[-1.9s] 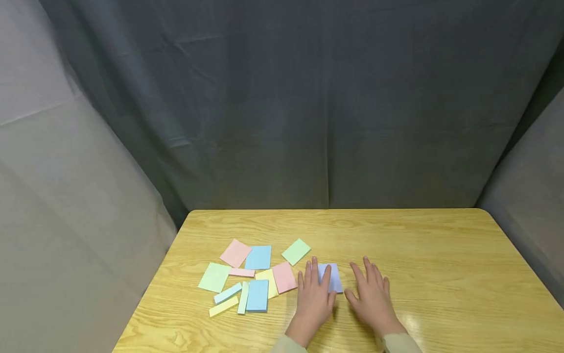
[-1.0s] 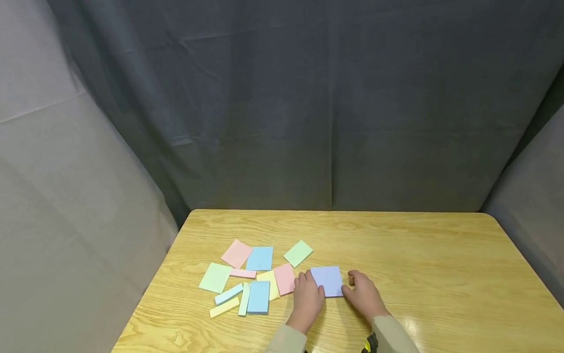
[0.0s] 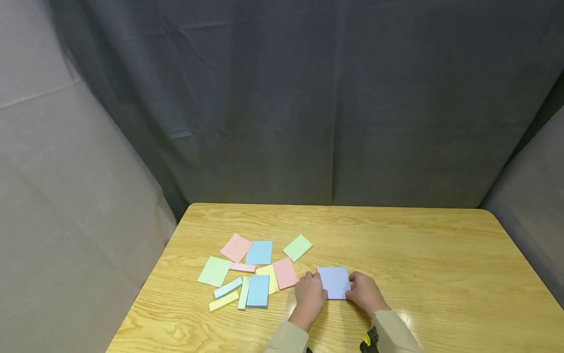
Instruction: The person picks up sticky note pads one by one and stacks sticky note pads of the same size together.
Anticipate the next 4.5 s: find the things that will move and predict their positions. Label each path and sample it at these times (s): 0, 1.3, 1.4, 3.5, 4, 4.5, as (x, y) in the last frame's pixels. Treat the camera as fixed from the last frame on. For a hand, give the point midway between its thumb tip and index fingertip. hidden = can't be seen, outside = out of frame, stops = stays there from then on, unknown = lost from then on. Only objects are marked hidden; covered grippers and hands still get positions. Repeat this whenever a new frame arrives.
purple square sticky note pad: (334, 282) (348, 293) (350, 293) (378, 303) stops
left hand: (328, 282) (340, 294) (341, 294) (364, 308) (348, 298) (334, 294)
right hand: (357, 285) (373, 297) (375, 299) (404, 309) stops

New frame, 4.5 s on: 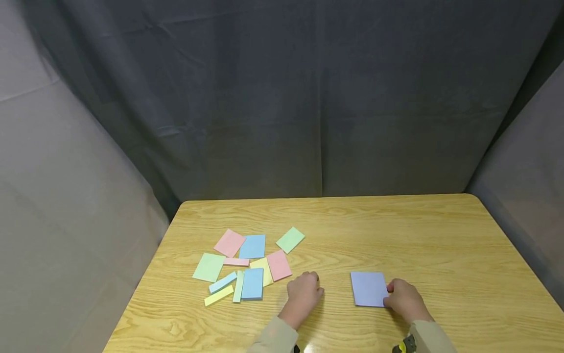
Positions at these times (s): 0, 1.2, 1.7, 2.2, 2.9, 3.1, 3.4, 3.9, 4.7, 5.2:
blue rectangular sticky note pad: (252, 283) (252, 283) (252, 283) (252, 283) (252, 283) (252, 283) (252, 283) (259, 284) (263, 286) (265, 286)
left hand: (327, 283) (300, 280) (292, 280) (278, 278) (264, 278) (261, 280) (262, 281) (267, 283) stops

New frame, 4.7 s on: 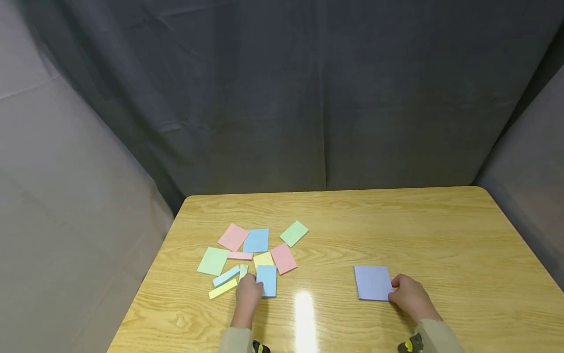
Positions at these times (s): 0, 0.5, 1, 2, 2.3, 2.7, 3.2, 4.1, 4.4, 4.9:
blue rectangular sticky note pad: (266, 280) (269, 281) (272, 281) (296, 277) (305, 276) (312, 278) (318, 282) stops
left hand: (267, 280) (270, 278) (274, 277) (297, 273) (307, 272) (313, 274) (319, 278) (315, 280) (310, 276) (297, 273)

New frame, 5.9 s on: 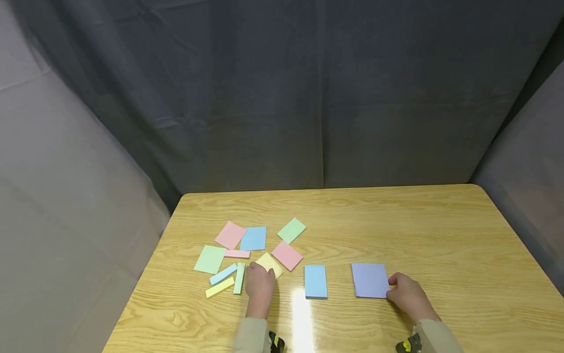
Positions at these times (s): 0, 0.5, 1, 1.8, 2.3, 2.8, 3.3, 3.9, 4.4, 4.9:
yellow rectangular sticky note pad: (269, 268) (269, 269) (270, 273) (270, 274) (271, 275) (271, 276) (273, 276) (272, 273) (284, 271) (290, 272)
left hand: (271, 266) (274, 268) (274, 272) (273, 271) (269, 269) (271, 276) (271, 276) (271, 267) (285, 266) (291, 266)

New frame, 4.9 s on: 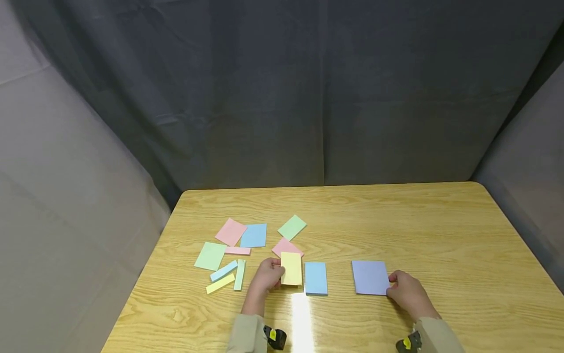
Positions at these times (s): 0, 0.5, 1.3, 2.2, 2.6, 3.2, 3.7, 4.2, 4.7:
yellow rectangular sticky note pad: (291, 269) (300, 271) (315, 275) stops
left hand: (291, 263) (301, 265) (315, 271) (314, 271) (304, 269) (282, 265) (261, 265) (254, 270) (257, 271)

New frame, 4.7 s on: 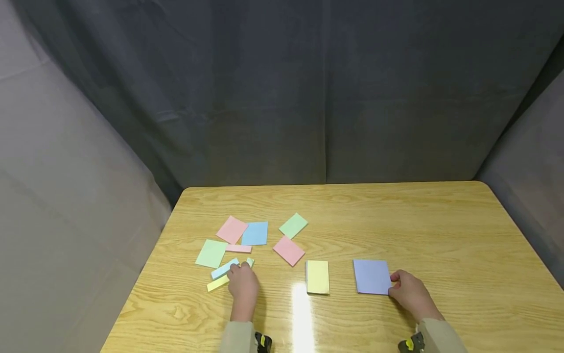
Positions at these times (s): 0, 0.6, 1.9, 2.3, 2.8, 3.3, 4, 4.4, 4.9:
narrow green sticky note pad: (246, 273) (251, 274) (270, 273) (277, 275) (284, 276) (287, 280) (283, 282) stops
left hand: (258, 270) (258, 274) (277, 271) (284, 272) (290, 274) (292, 277) (287, 281) (278, 276) (266, 274)

